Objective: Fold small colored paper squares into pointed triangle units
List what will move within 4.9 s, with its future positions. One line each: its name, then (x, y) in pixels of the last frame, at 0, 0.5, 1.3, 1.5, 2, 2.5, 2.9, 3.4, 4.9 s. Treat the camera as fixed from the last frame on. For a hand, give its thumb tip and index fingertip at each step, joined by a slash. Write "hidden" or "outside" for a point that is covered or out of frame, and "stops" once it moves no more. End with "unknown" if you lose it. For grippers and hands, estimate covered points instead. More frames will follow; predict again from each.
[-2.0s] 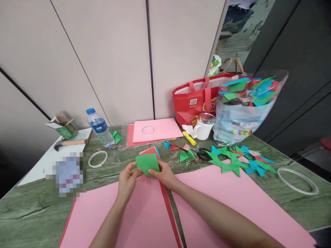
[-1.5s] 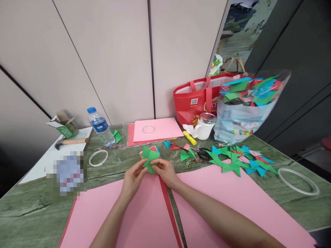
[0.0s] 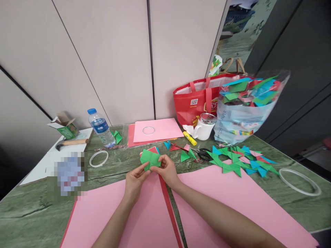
green origami paper: (150, 159) (150, 159) (150, 160) (150, 160) (150, 160) (149, 160) (149, 161) (146, 161) (146, 168)
left hand: (151, 171)/(148, 162) (152, 171)/(149, 163) (151, 170)/(148, 161) (151, 171)/(148, 164) (151, 171)/(148, 164) (150, 171)/(148, 165) (150, 172)/(149, 165) (146, 172)/(145, 165) (142, 167)/(142, 159)
right hand: (152, 168)/(161, 162) (151, 167)/(160, 168) (151, 167)/(158, 168) (151, 168)/(156, 167) (151, 168)/(153, 166) (150, 170)/(152, 168) (153, 170)/(155, 164) (156, 169)/(154, 164) (146, 182)/(145, 175)

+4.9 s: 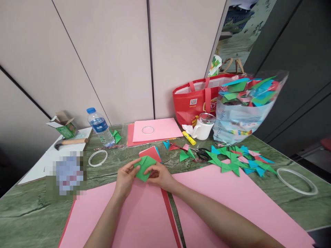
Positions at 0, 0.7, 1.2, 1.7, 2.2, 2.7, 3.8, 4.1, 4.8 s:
left hand: (142, 167)/(141, 159) (144, 167)/(146, 161) (148, 171)/(147, 159) (148, 171)/(145, 159) (148, 172)/(146, 159) (149, 172)/(147, 159) (146, 170)/(143, 157) (149, 171)/(138, 152) (143, 170)/(142, 166)
right hand: (146, 182)/(145, 175) (147, 172)/(151, 170) (149, 169)/(153, 167) (148, 172)/(151, 168) (149, 172)/(151, 167) (150, 171)/(152, 166) (156, 162)/(158, 154) (153, 165)/(155, 160) (151, 168)/(150, 165)

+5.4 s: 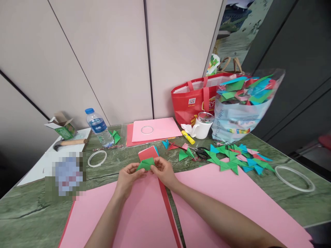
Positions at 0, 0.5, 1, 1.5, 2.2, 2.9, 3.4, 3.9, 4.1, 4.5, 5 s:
green origami paper: (146, 164) (149, 167) (149, 175) (147, 165) (143, 166) (143, 168) (147, 166) stops
left hand: (145, 170)/(143, 166) (146, 170)/(145, 171) (150, 177)/(149, 173) (143, 166)/(134, 155) (140, 166)/(142, 162) (145, 171)/(143, 162) (146, 171)/(148, 162) (150, 175)/(149, 162) (150, 174)/(149, 161) (147, 169)/(148, 161) (150, 175)/(147, 160)
right hand: (151, 166)/(151, 165) (148, 171)/(148, 168) (150, 170)/(150, 172) (151, 167)/(149, 162) (152, 172)/(145, 168) (146, 178)/(144, 176) (148, 173)/(153, 167) (148, 172)/(154, 167) (149, 170)/(153, 168) (150, 169)/(151, 167) (150, 168)/(150, 166)

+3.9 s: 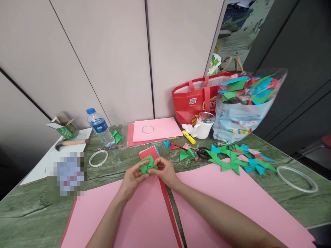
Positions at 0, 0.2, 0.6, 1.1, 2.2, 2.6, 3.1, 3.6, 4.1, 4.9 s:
green origami paper: (147, 165) (147, 164) (148, 166) (147, 165) (146, 165) (144, 164) (147, 169) (147, 172) (148, 179) (148, 169)
left hand: (151, 174)/(150, 161) (151, 174)/(150, 161) (147, 169)/(149, 161) (151, 174)/(148, 159) (149, 174)/(148, 160) (147, 172)/(145, 158) (149, 177)/(143, 154) (148, 170)/(149, 170) (149, 169)/(148, 176) (148, 170)/(147, 168)
right hand: (149, 171)/(155, 167) (149, 170)/(153, 168) (151, 168)/(152, 167) (151, 167)/(151, 166) (152, 167)/(152, 154) (152, 166)/(150, 164) (152, 168)/(149, 164) (152, 165)/(150, 164) (149, 169)/(149, 171) (150, 166)/(150, 163)

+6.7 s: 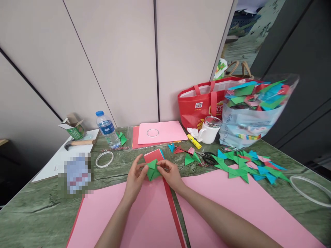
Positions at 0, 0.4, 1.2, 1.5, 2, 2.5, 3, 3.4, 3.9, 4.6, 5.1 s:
green origami paper: (153, 170) (154, 175) (155, 174) (153, 174) (155, 178) (156, 178) (157, 179) (157, 180) (158, 181) (154, 176) (154, 173)
left hand: (149, 167)/(144, 156) (152, 171)/(153, 171) (154, 174)/(154, 170) (154, 174)/(151, 171) (157, 177)/(154, 176) (159, 177)/(157, 177) (158, 174)/(152, 174) (159, 175)/(151, 173) (159, 175)/(156, 176) (153, 171)/(154, 171) (155, 172)/(151, 162)
right hand: (158, 167)/(158, 166) (157, 167)/(156, 166) (158, 168)/(157, 168) (155, 172)/(155, 167) (156, 170)/(155, 169) (157, 169)/(158, 173) (157, 169)/(158, 174) (155, 171)/(155, 171) (155, 170)/(155, 170) (156, 168)/(159, 173) (158, 167)/(159, 168)

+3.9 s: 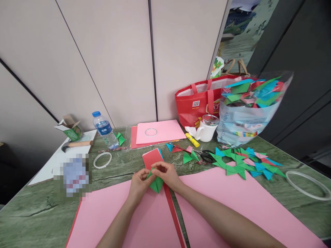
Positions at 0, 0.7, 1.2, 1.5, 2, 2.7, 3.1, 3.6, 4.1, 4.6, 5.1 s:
green origami paper: (156, 181) (152, 176) (152, 174) (151, 173) (147, 171) stops
left hand: (157, 175)/(154, 177) (151, 171)/(152, 171) (153, 173)/(149, 162) (150, 170)/(149, 168) (146, 169)/(145, 165) (150, 172)/(147, 168) stops

